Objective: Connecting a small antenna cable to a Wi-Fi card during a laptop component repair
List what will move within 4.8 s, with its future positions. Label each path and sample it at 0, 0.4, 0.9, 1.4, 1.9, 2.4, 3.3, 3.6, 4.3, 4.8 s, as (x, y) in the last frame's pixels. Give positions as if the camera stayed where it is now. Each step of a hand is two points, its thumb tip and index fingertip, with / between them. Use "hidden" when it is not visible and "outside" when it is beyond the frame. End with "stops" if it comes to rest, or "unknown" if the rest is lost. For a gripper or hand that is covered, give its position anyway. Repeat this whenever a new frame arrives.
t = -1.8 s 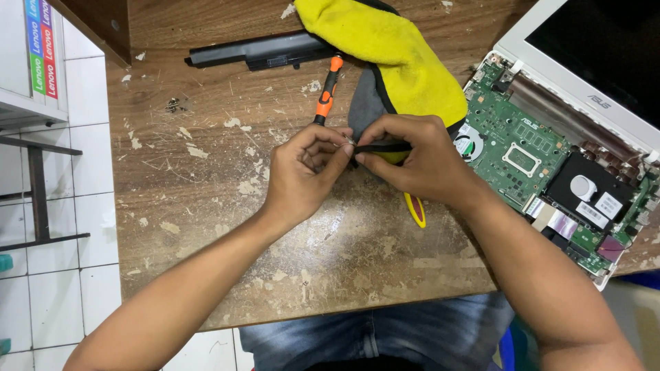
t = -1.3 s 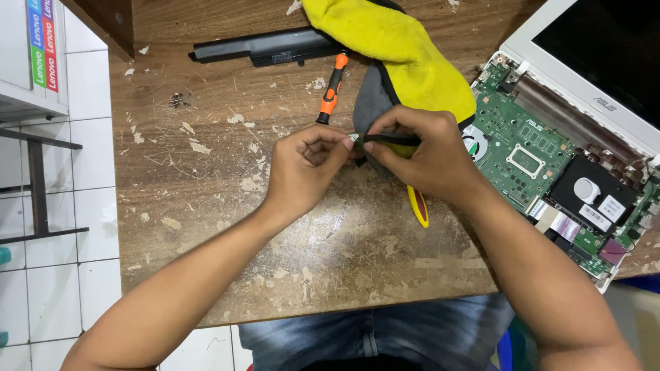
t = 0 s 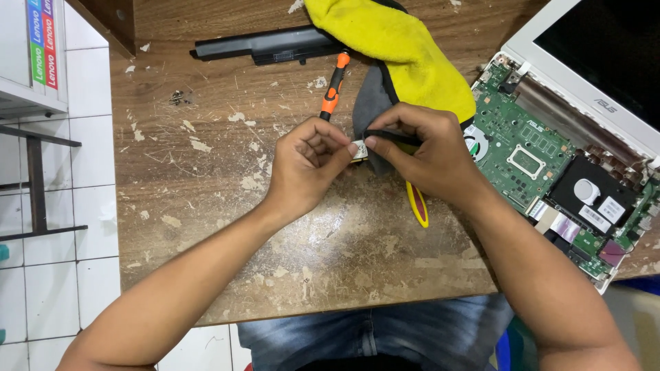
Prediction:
small green Wi-Fi card with white label: (359, 149) (371, 165) (358, 142) (359, 144) (364, 149) stops
left hand: (355, 148)/(349, 139) (365, 164)/(352, 158) (350, 142)/(341, 135) (356, 150)/(354, 137) (361, 157)/(360, 140) stops
right hand: (369, 138)/(367, 129) (372, 125)/(375, 118) (381, 142)/(379, 125) (375, 148)/(373, 132) stops

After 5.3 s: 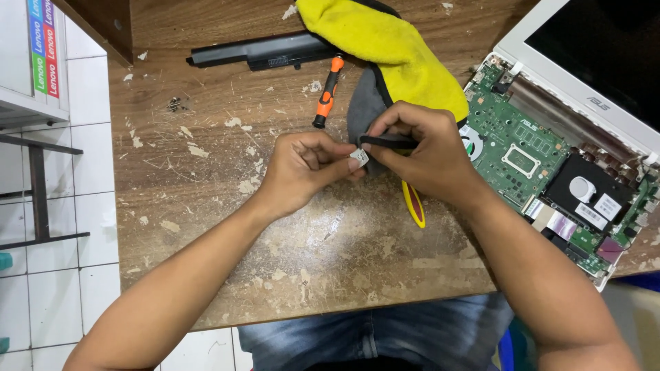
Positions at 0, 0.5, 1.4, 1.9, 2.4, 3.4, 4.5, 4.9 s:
left hand: (357, 166)/(357, 153) (353, 161)/(352, 147) (354, 162)/(354, 149) (355, 164)/(353, 151) (354, 162)/(351, 151) (356, 163)/(352, 152) (356, 160)/(356, 126) (356, 161)/(351, 133)

